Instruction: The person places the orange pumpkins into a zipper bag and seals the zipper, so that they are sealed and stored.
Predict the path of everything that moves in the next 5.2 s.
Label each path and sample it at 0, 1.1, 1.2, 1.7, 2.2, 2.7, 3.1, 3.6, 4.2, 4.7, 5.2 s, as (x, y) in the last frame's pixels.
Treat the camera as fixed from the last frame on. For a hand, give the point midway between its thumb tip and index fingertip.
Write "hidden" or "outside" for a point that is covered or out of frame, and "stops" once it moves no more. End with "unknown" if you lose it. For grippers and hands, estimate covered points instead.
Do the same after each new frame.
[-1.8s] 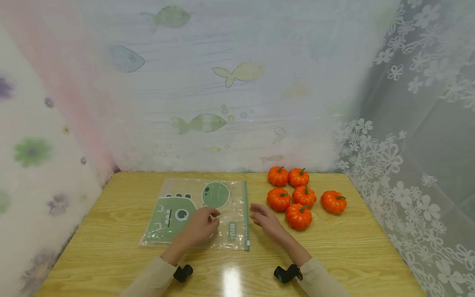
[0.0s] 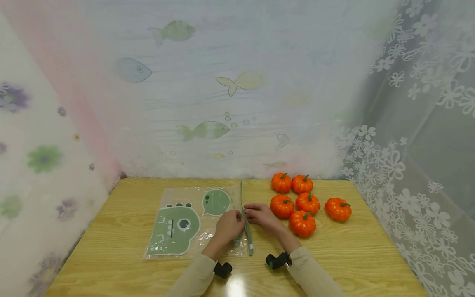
clear zipper bag with green dinosaur print: (200, 221) (200, 215) (201, 215) (205, 212) (213, 212) (216, 214) (219, 217) (221, 202) (221, 206) (223, 213) (222, 212)
left hand: (240, 221) (230, 212) (229, 211) (219, 206) (201, 203) (203, 202) (211, 197) (195, 174) (207, 178) (215, 183) (213, 182)
right hand: (244, 209) (241, 209) (241, 208) (245, 207) (258, 201) (260, 202) (256, 197) (273, 174) (264, 179) (258, 181) (278, 189)

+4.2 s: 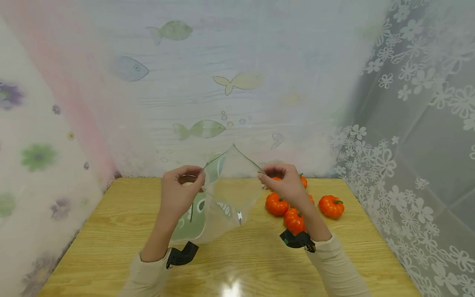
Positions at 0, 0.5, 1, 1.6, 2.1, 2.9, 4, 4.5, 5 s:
clear zipper bag with green dinosaur print: (215, 200) (217, 208) (217, 206) (214, 205) (214, 208) (210, 207) (211, 212) stops
small orange pumpkin: (295, 221) (295, 221) (295, 221) (295, 221) (295, 221) (295, 222) (298, 226) (297, 229) (285, 222)
left hand: (202, 173) (210, 179) (209, 178) (206, 177) (204, 179) (200, 180) stops
right hand: (257, 175) (252, 178) (271, 186) (300, 201) (312, 212) (297, 220) (298, 224) (297, 228) (287, 222)

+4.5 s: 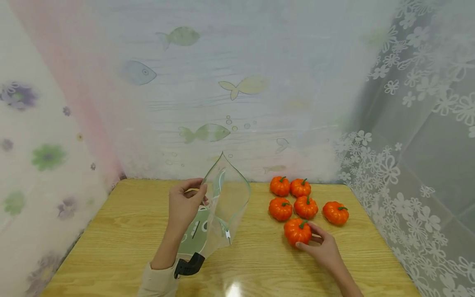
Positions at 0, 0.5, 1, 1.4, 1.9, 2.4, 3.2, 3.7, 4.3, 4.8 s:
clear zipper bag with green dinosaur print: (213, 211) (213, 211) (214, 211) (214, 208) (216, 207) (217, 207) (217, 206) (216, 204) (215, 202) (213, 200)
small orange pumpkin: (298, 233) (285, 224) (275, 202) (259, 188) (235, 177) (231, 181) (232, 183) (207, 223) (203, 224) (200, 225)
left hand: (204, 183) (205, 183) (205, 184) (206, 181) (210, 179) (211, 179) (213, 175) (212, 175) (208, 173) (206, 171)
right hand: (299, 232) (288, 225) (280, 202) (267, 190) (241, 178) (236, 182) (235, 182) (234, 179) (262, 177) (279, 195)

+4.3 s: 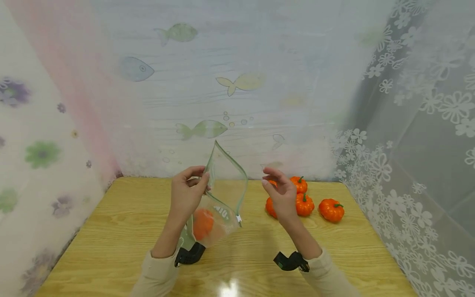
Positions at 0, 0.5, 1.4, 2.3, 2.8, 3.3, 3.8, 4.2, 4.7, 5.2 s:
clear zipper bag with green dinosaur print: (213, 201) (212, 199) (209, 203) (208, 207) stops
small orange pumpkin: (203, 224) (200, 224) (200, 229) (198, 233) (198, 234) (199, 235) (199, 235) (199, 238) (196, 232) (196, 232)
small orange pumpkin: (272, 207) (272, 207) (275, 205) (275, 203) (278, 199) (278, 201) (274, 204) (271, 215) (198, 190) (200, 181)
left hand: (206, 172) (204, 170) (202, 175) (202, 180) (201, 181) (202, 182) stops
right hand: (261, 175) (276, 193) (278, 203) (279, 202) (283, 200) (282, 201) (279, 203) (274, 205) (255, 196) (234, 186)

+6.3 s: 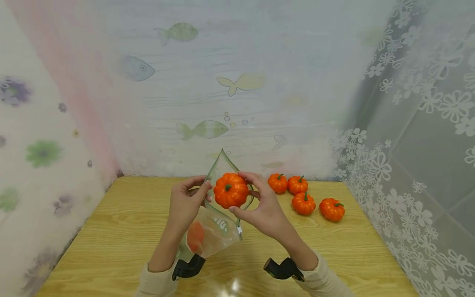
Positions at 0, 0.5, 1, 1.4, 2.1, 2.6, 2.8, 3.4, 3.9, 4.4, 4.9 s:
small orange pumpkin: (231, 191) (229, 192) (229, 194) (229, 195) (208, 232) (210, 233) (213, 237) (209, 233) stops
small orange pumpkin: (303, 204) (303, 204) (303, 204) (303, 204) (303, 204) (303, 204) (303, 204) (303, 204) (300, 203) (297, 201) (293, 202)
right hand: (231, 190) (227, 190) (227, 192) (227, 192) (231, 188) (258, 183) (271, 189) (297, 200) (303, 200) (301, 199) (299, 201)

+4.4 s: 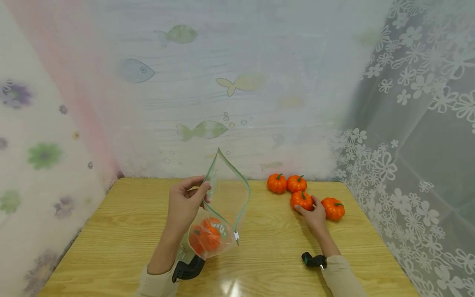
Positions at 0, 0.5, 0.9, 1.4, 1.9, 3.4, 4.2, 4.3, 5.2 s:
clear zipper bag with green dinosaur print: (213, 210) (212, 211) (221, 226) (221, 226) (221, 227) (220, 227) (220, 227) stops
small orange pumpkin: (197, 240) (196, 240) (206, 260) stops
small orange pumpkin: (211, 233) (210, 233) (220, 250) stops
small orange pumpkin: (301, 202) (298, 203) (305, 213) (297, 211) (293, 213) (294, 221) (294, 227) (293, 229) (268, 222)
left hand: (207, 182) (207, 183) (212, 196) (213, 196) (212, 198) (210, 197) (211, 198) (213, 199) (216, 197)
right hand: (303, 200) (300, 202) (300, 206) (291, 204) (285, 206) (282, 211) (269, 206) (265, 206) (245, 204)

